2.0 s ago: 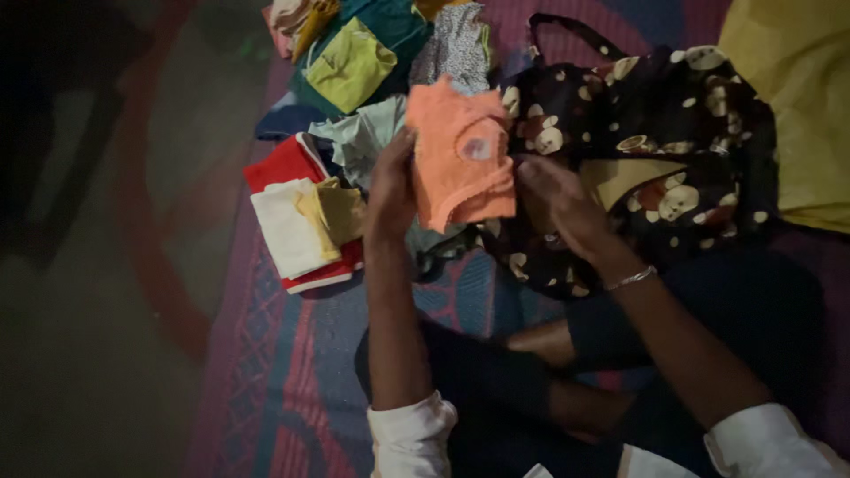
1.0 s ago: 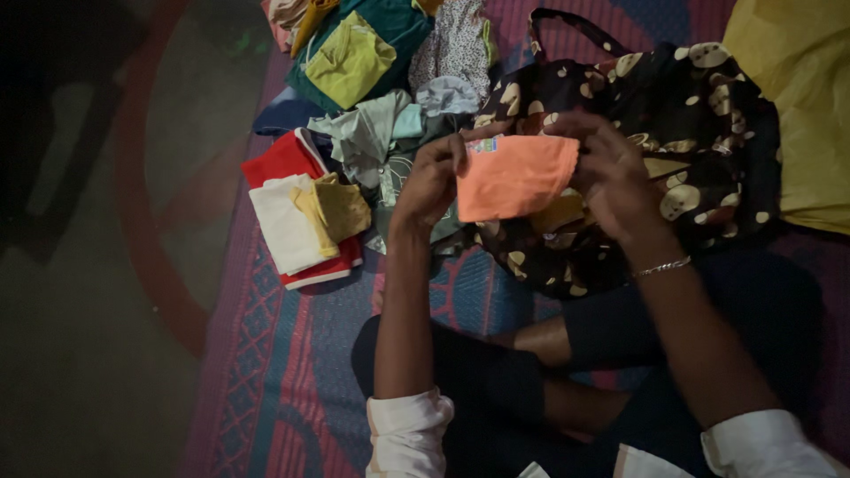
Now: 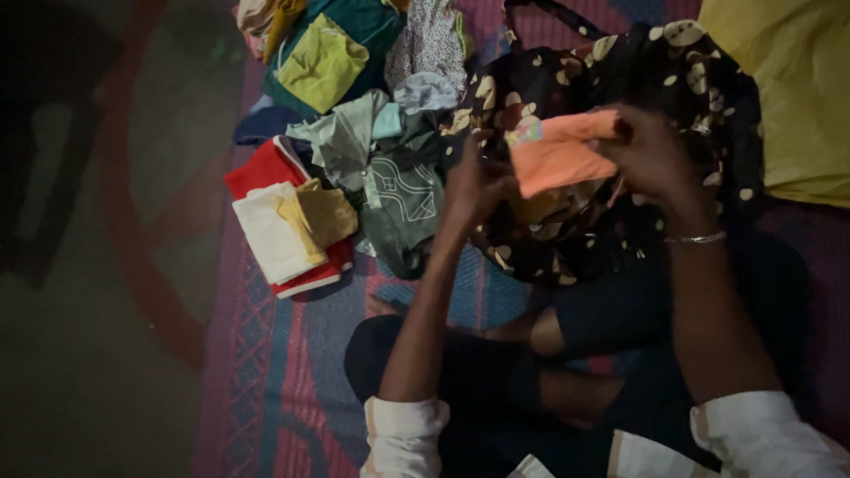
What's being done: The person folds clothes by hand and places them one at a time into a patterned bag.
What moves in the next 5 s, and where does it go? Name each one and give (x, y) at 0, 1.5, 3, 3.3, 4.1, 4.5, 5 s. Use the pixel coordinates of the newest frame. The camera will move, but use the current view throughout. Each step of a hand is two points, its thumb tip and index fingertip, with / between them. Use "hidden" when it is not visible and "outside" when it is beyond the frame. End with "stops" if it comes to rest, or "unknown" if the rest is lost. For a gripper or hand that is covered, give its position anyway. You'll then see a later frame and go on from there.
peach-orange baby top: (562, 153) (528, 187) (539, 186) stops
yellow printed garment: (328, 214) (328, 214) (331, 212) (412, 144) (440, 126) (405, 162) (413, 148)
plain pale yellow garment: (299, 226) (299, 226) (305, 200) (391, 169) (406, 217) stops
left hand: (516, 182)/(489, 131) (491, 197)/(489, 173) (319, 188)/(299, 208) (389, 163)/(381, 144) (394, 142)/(415, 150) (403, 148)/(415, 150) (354, 148)/(359, 146)
right hand: (593, 147)/(594, 122) (548, 176)/(550, 153) (433, 209)/(430, 199) (398, 185)/(403, 168) (472, 122)/(460, 111) (412, 165)/(428, 126) (483, 127)/(479, 123)

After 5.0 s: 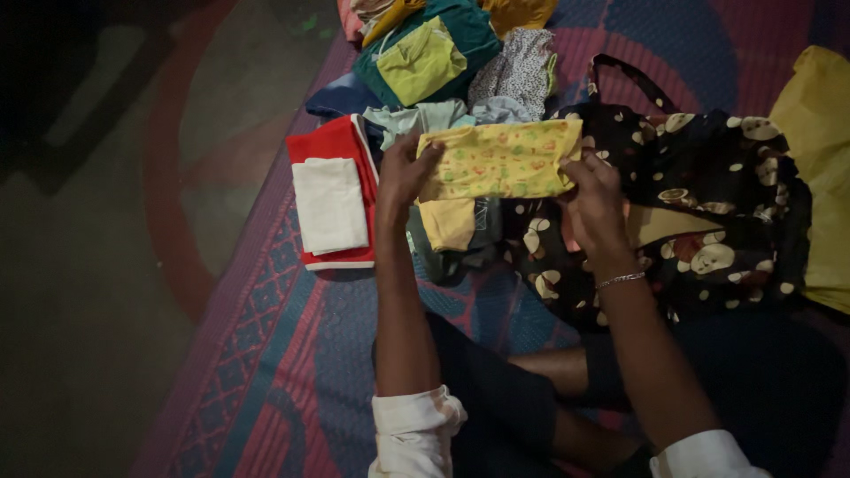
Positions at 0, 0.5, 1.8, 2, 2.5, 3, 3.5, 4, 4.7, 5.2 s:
yellow printed garment: (499, 159) (495, 172) (627, 195) (610, 218) (636, 209) (660, 212) stops
plain pale yellow garment: (448, 223) (448, 223) (448, 223) (448, 223) (450, 218) (436, 216) (541, 179) (585, 185) (610, 181) (576, 198)
left hand: (440, 143)/(440, 144) (435, 132)/(423, 152) (476, 158)/(471, 154) (475, 166)/(465, 164) (454, 199)/(432, 193) (418, 203)/(399, 191) (518, 186)/(520, 143) (548, 167)/(540, 142) (545, 150)/(598, 188) (535, 145)/(591, 161)
right hand: (567, 160)/(563, 157) (553, 166)/(551, 156) (623, 205)/(607, 199) (601, 223)/(599, 217) (565, 227)/(567, 200) (576, 199)/(575, 187) (558, 201)/(551, 186) (610, 193)/(648, 146) (620, 202)/(624, 145) (610, 227)/(592, 165)

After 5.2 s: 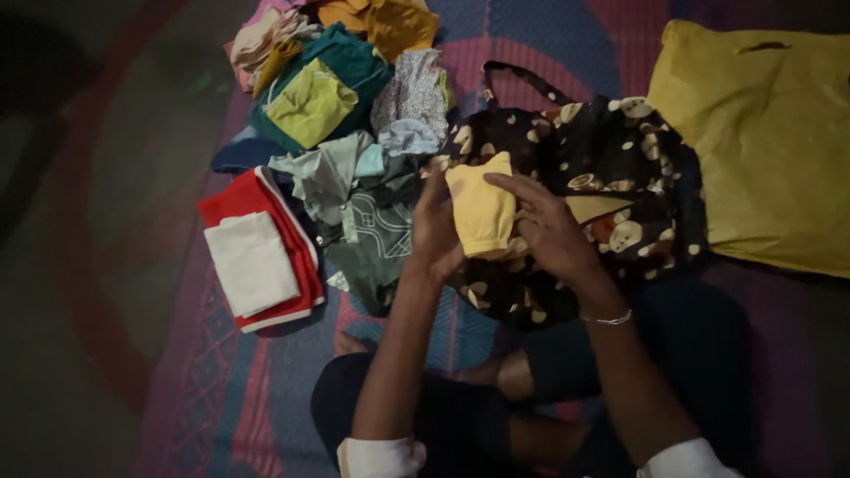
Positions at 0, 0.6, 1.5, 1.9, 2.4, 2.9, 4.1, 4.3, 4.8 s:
plain pale yellow garment: (481, 206) (483, 197) (542, 191) (514, 227) (491, 229) (489, 243) (489, 243) hidden hidden
white cloth with gold border: (251, 263) (251, 263) (251, 263) (251, 263) (251, 263) (251, 263) (430, 196) (479, 194) (484, 190)
small light blue cloth: hidden hidden hidden hidden hidden hidden (440, 178) (464, 182) (459, 178)
left hand: (432, 164)/(490, 165) (461, 172)/(486, 168) (468, 202)/(484, 190) (467, 230)/(465, 205) (465, 227)/(462, 204) (373, 200)/(370, 189) (478, 203)/(467, 175) (434, 185)/(425, 174) (460, 196)/(442, 181)
right hand: (518, 225)/(482, 173) (513, 205)/(509, 175) (553, 181)/(559, 166) (522, 217)/(518, 204) (494, 230)/(489, 206) (471, 220)/(466, 203) (476, 166)/(456, 172) (505, 163)/(481, 159) (509, 172)/(485, 171)

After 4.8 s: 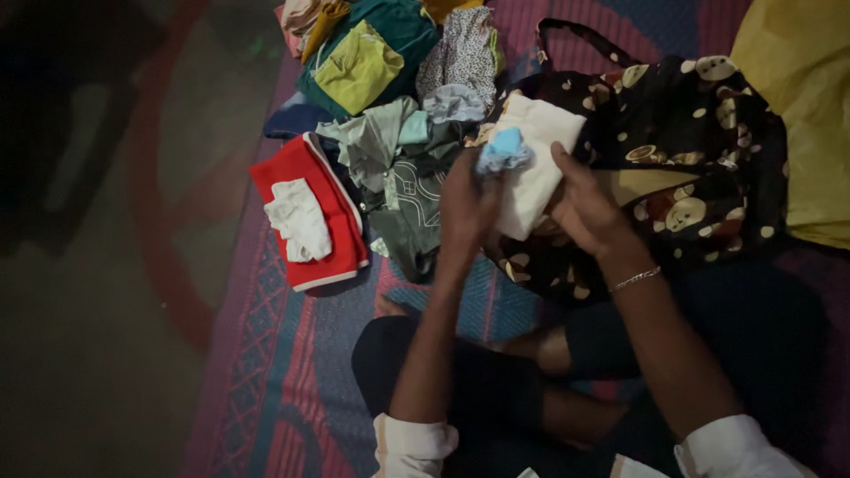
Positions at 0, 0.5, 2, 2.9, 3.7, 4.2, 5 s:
small light blue cloth: (503, 151) hidden hidden hidden (432, 221) stops
left hand: (503, 171)/(484, 155) (464, 193)/(446, 184) (453, 154)/(455, 156) (467, 178)/(448, 155) (537, 201)/(538, 154) (473, 173)/(481, 165) (493, 177)/(498, 158)
right hand: (558, 147)/(531, 146) (578, 141)/(549, 135) (600, 147)/(590, 137) (617, 138)/(630, 104) (532, 180)/(555, 137) (594, 161)/(602, 108) (582, 190)/(586, 135)

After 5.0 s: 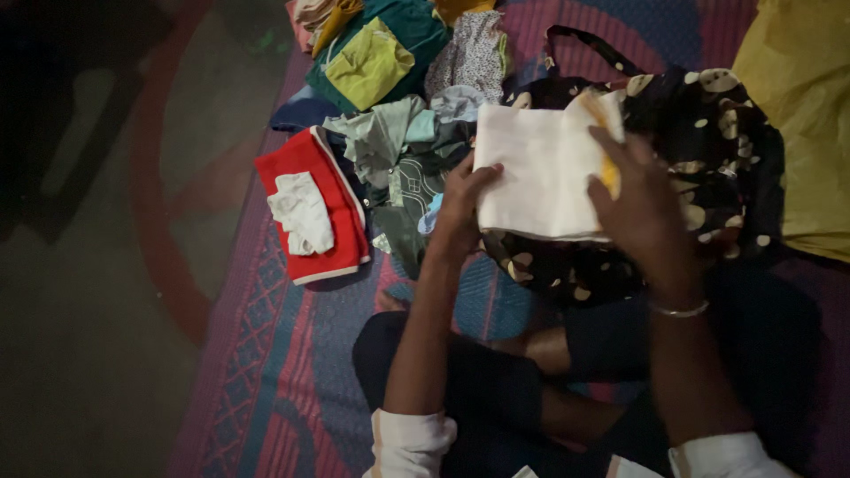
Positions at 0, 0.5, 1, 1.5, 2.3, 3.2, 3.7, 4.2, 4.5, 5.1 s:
white cloth with gold border: (547, 170) (541, 169) (580, 159) (512, 160) (531, 166) (646, 166) (609, 223) (608, 219) (621, 209) (604, 190)
dark teddy-bear patterned bag: (632, 182) (632, 182) (632, 182) (632, 182) (632, 182) (596, 197) (595, 198) (600, 201) (593, 197) (591, 205)
left hand: (498, 170)/(503, 152) (502, 155)/(519, 138) (504, 166)/(516, 161) (493, 164)/(493, 153) (519, 177)/(519, 156) (611, 254)/(607, 238) (598, 293)/(587, 297) (601, 320)/(600, 304) (600, 176)/(614, 154) (579, 76)/(566, 67)
right hand: (586, 184)/(592, 129) (540, 196)/(558, 123) (600, 193)/(612, 115) (559, 190)/(568, 128) (538, 180)/(535, 164) (653, 166)/(662, 150) (631, 221)/(627, 220) (628, 218)/(625, 218) (617, 196)/(629, 192) (619, 184)/(630, 166)

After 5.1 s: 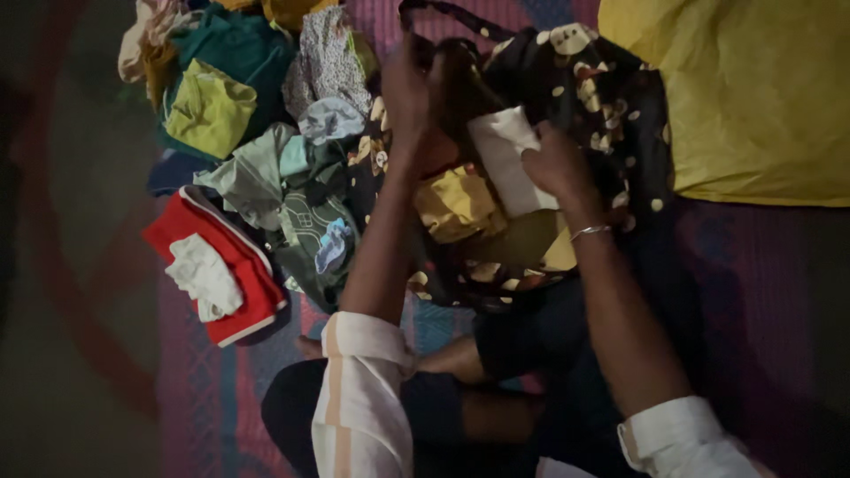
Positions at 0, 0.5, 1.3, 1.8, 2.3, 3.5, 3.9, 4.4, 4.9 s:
mustard yellow garment: (159, 69) (159, 69) (159, 69) (159, 69) (168, 89) (355, 181) (359, 188) (346, 191) (325, 145)
left hand: (444, 50)/(428, 43) (478, 71)/(449, 57) (472, 97)/(460, 61) (314, 175)/(301, 165) (263, 175)/(242, 164) (307, 161)/(322, 163) (309, 156)/(330, 183) (303, 164)/(317, 150) (222, 161)/(260, 168)
right hand: (525, 151)/(533, 127) (484, 117)/(495, 78) (472, 141)/(477, 121) (334, 125)/(331, 122) (176, 78)/(145, 61) (338, 138)/(332, 150) (356, 149)/(351, 146) (341, 178)/(339, 164) (354, 115)/(354, 110)

